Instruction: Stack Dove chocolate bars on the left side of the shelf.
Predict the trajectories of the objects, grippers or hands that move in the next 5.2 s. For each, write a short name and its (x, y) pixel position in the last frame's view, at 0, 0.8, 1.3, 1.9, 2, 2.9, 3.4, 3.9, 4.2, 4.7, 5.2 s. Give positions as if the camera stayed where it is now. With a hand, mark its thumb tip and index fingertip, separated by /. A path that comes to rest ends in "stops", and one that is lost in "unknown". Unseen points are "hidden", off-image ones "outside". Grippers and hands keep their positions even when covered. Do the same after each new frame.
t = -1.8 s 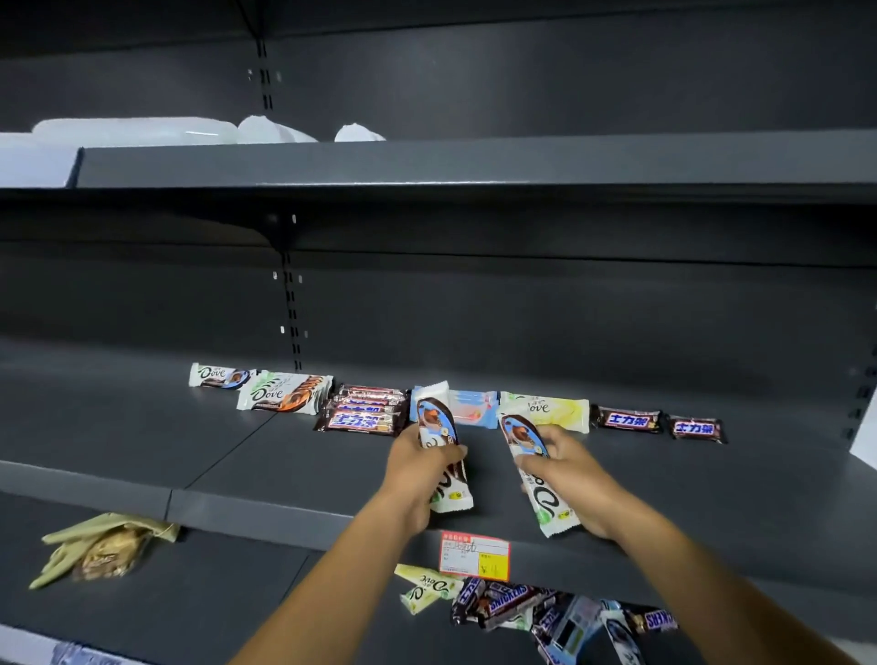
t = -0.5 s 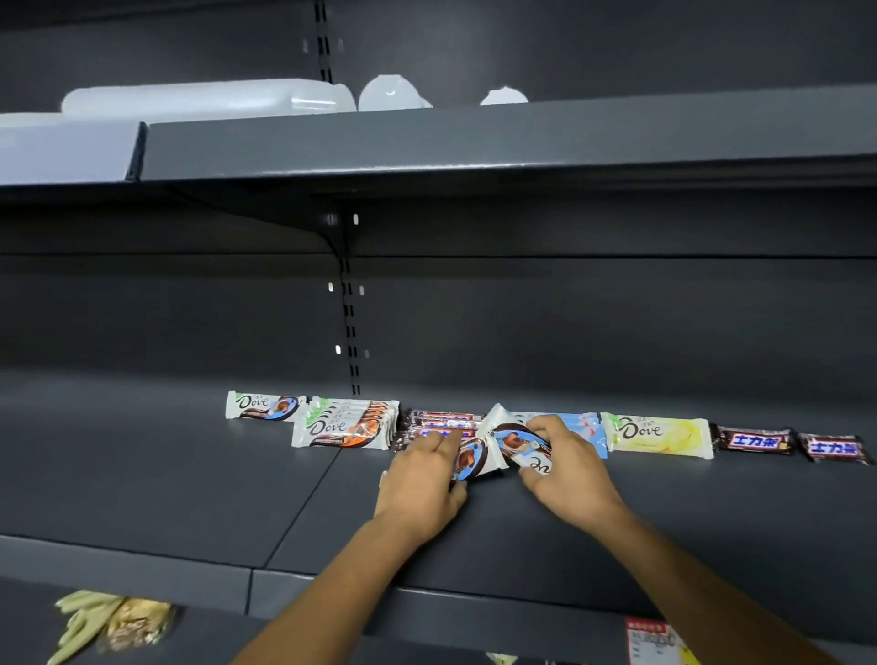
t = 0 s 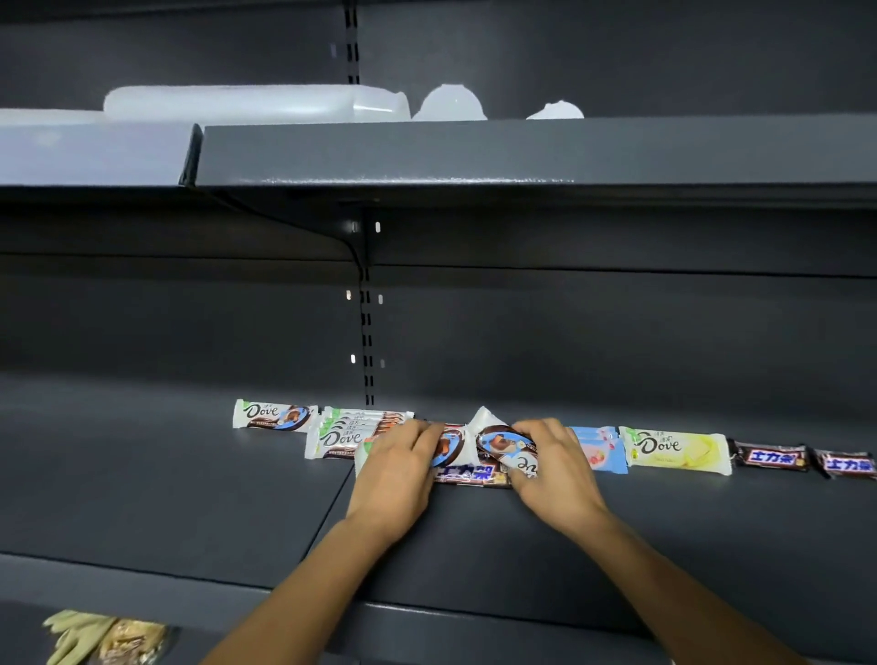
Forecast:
white and blue Dove bar: (422, 448) (244, 408) (207, 414) (214, 409) (215, 410) (141, 398) (141, 398) (141, 398) (141, 398) hidden hidden
white and blue Dove bar: (519, 452) (452, 428) (380, 429) (370, 434) (372, 434) (372, 424) (376, 406) (359, 409) (334, 415) (292, 430) (292, 428)
left hand: (434, 459)/(441, 418) (266, 425)/(284, 395) (269, 426)/(285, 410) (273, 433)/(299, 409) (274, 435)/(298, 410) (275, 412)/(295, 378) (316, 438)/(321, 385) (293, 431)/(304, 376) (275, 431)/(293, 395) (247, 440)/(270, 413) (250, 432)/(277, 404)
right hand: (510, 464)/(512, 421) (427, 430)/(432, 388) (341, 434)/(351, 396) (331, 438)/(341, 405) (332, 438)/(343, 406) (325, 421)/(349, 395) (323, 392)/(336, 404) (318, 387)/(378, 389) (337, 405)/(342, 406) (313, 428)/(318, 416) (305, 435)/(300, 428)

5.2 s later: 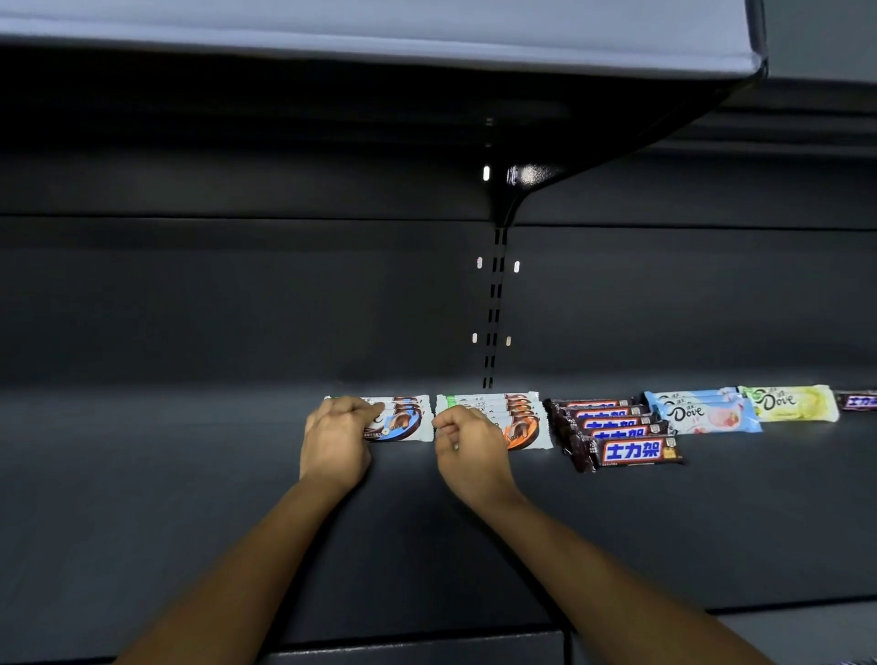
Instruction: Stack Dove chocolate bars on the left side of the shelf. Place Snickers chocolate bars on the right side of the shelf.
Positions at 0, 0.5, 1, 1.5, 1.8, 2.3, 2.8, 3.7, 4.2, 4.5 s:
left hand: (356, 434)/(378, 397) (352, 442)/(371, 406) (398, 420)/(404, 386) (568, 433)/(573, 400) (708, 451)/(705, 414) outside outside outside outside outside
right hand: (447, 432)/(433, 425) (452, 436)/(437, 430) (488, 424)/(473, 413) (608, 432)/(598, 411) (754, 454)/(738, 430) outside outside outside outside/(820, 633) outside/(844, 647)

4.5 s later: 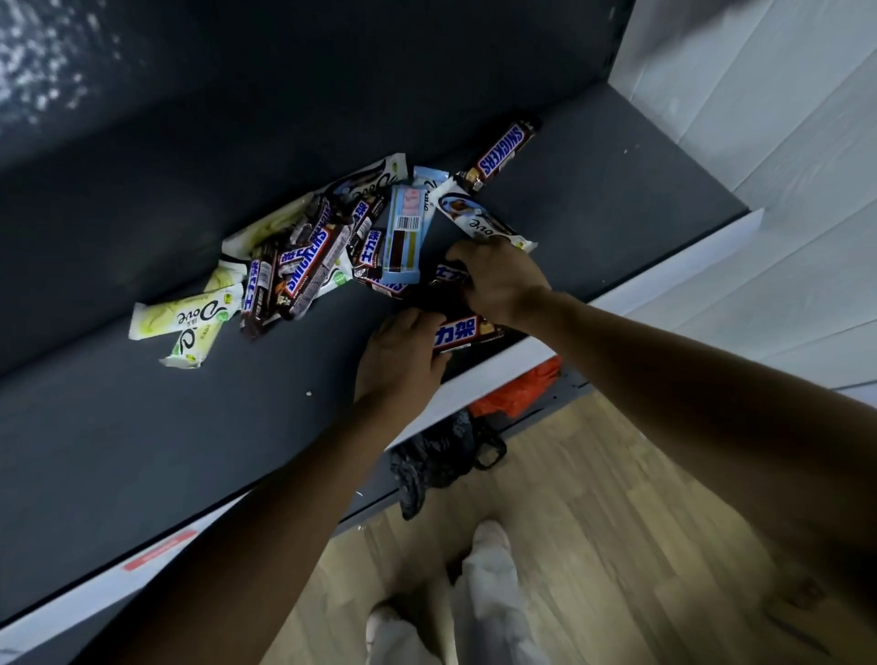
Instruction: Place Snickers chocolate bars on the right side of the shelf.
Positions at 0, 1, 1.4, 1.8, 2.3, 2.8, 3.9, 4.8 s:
full-size Snickers bar: (455, 333) (253, 467) outside hidden hidden hidden hidden hidden
mini Snickers bar: (454, 274) (341, 373) hidden hidden hidden hidden outside outside
left hand: (444, 353)/(437, 316) (235, 499)/(227, 429) outside unknown
right hand: (456, 283)/(450, 255) (350, 398)/(311, 325) unknown

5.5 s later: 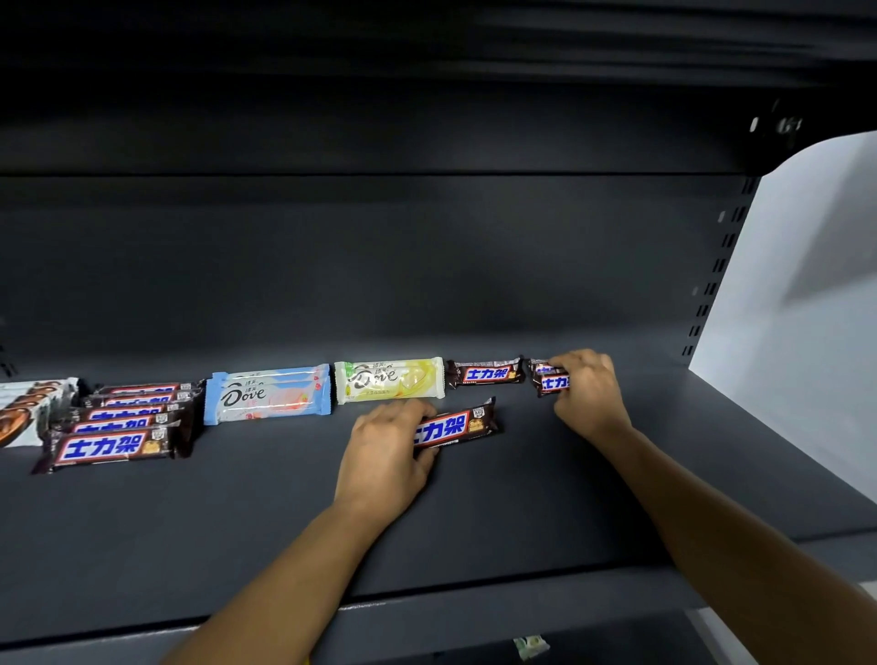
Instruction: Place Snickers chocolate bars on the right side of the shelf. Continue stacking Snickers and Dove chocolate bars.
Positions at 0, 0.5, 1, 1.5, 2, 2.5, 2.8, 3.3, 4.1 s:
full-size Snickers bar: (443, 429) (434, 424) (364, 417) (189, 453) (101, 464) (102, 462) (107, 457) (95, 457) (90, 458)
left hand: (434, 447)/(435, 419) (423, 441)/(425, 408) (350, 437)/(351, 400) (172, 472)/(173, 430) (40, 482)/(75, 428) (40, 475)/(70, 430) (48, 470)/(77, 431) (29, 472)/(58, 426) (92, 549)/(132, 500)
right hand: (573, 393)/(555, 365) (552, 383)/(535, 356) (414, 435)/(387, 385) (213, 461)/(216, 417) (121, 474)/(134, 422) (126, 469)/(143, 426) (129, 458)/(153, 422) (135, 470)/(146, 419) (141, 531)/(163, 508)

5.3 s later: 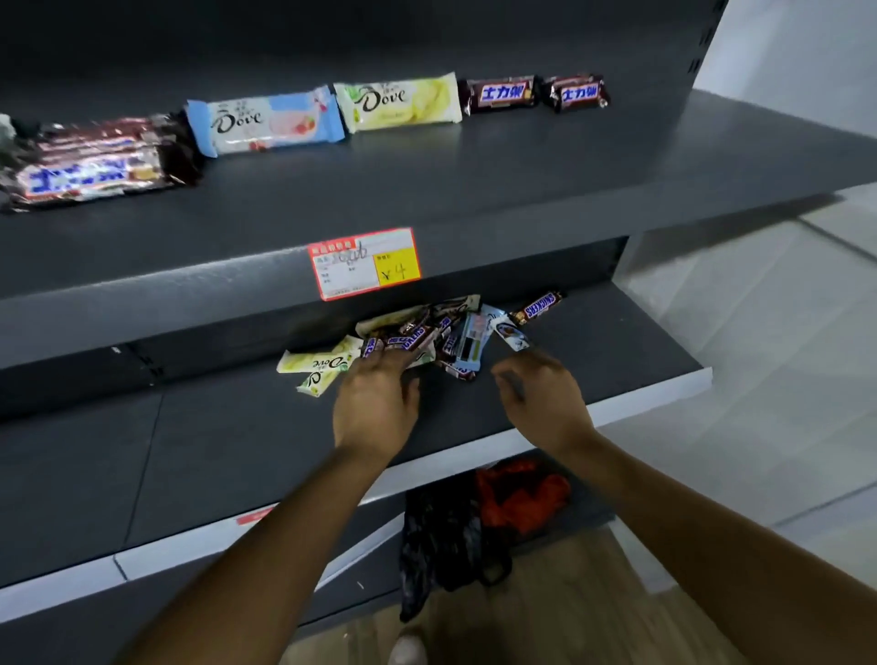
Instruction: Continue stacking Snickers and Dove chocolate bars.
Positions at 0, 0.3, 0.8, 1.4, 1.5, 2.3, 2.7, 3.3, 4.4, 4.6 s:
full-size Snickers bar: (415, 339) (415, 339) (416, 344) (426, 360) (427, 361) (429, 382) (429, 382) (447, 358) (127, 39) (42, 19)
light blue and pink Dove bar: (473, 343) (473, 343) (473, 338) (479, 342) (478, 341) (475, 373) (498, 383) (535, 345) (392, 127) (335, 112)
left hand: (410, 379)/(408, 357) (409, 381)/(398, 361) (414, 361)/(400, 344) (423, 380)/(410, 355) (422, 381)/(411, 357) (412, 404)/(412, 375) (397, 412)/(402, 369) (406, 397)/(423, 339) (154, 163)/(151, 86) (93, 142)/(81, 66)
right hand: (504, 379)/(494, 378) (484, 399)/(479, 380) (455, 370)/(455, 342) (454, 367)/(473, 345) (455, 367)/(477, 344) (489, 400)/(484, 380) (495, 419)/(490, 394) (508, 388)/(509, 348) (392, 148)/(374, 79) (344, 135)/(321, 68)

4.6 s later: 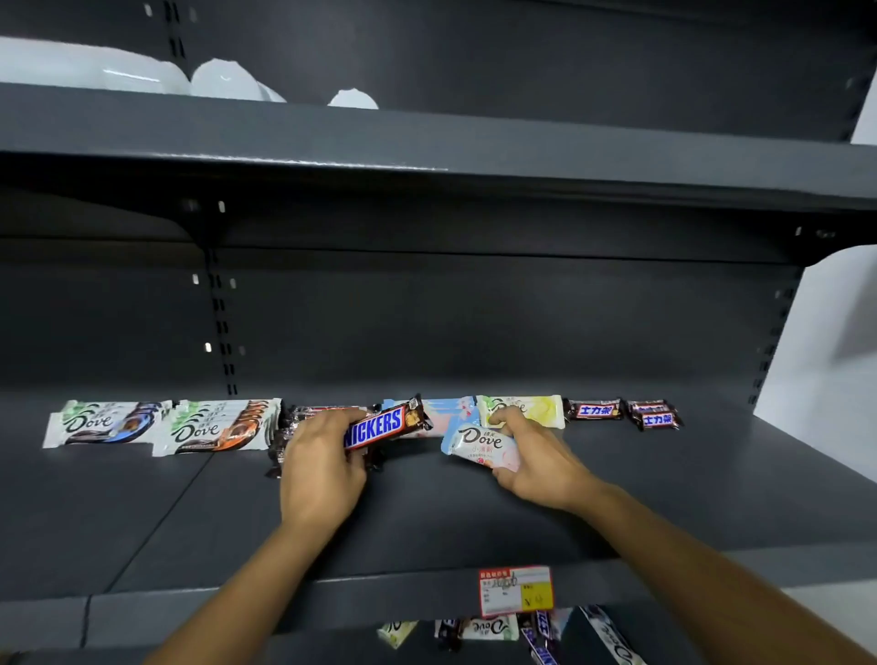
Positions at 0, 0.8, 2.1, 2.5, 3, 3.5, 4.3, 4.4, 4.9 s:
full-size Snickers bar: (375, 428) (323, 398) (384, 395) (400, 416) (357, 432) (322, 433) (317, 472) stops
light blue and pink Dove bar: (491, 446) (426, 421) (435, 425) stops
left hand: (351, 458)/(361, 417) (301, 422)/(312, 389) (388, 414)/(393, 393) (403, 438)/(410, 419) (370, 426)/(371, 433) (322, 455)/(325, 417) (297, 478)/(302, 447) (298, 473)/(300, 447) (299, 465)/(297, 444)
right hand: (496, 465)/(487, 418) (439, 431)/(421, 402) (399, 413)/(406, 385) (419, 438)/(418, 400) (374, 467)/(390, 441) (360, 459)/(351, 424) (350, 477)/(349, 447) (351, 478)/(349, 447) (354, 466)/(355, 441)

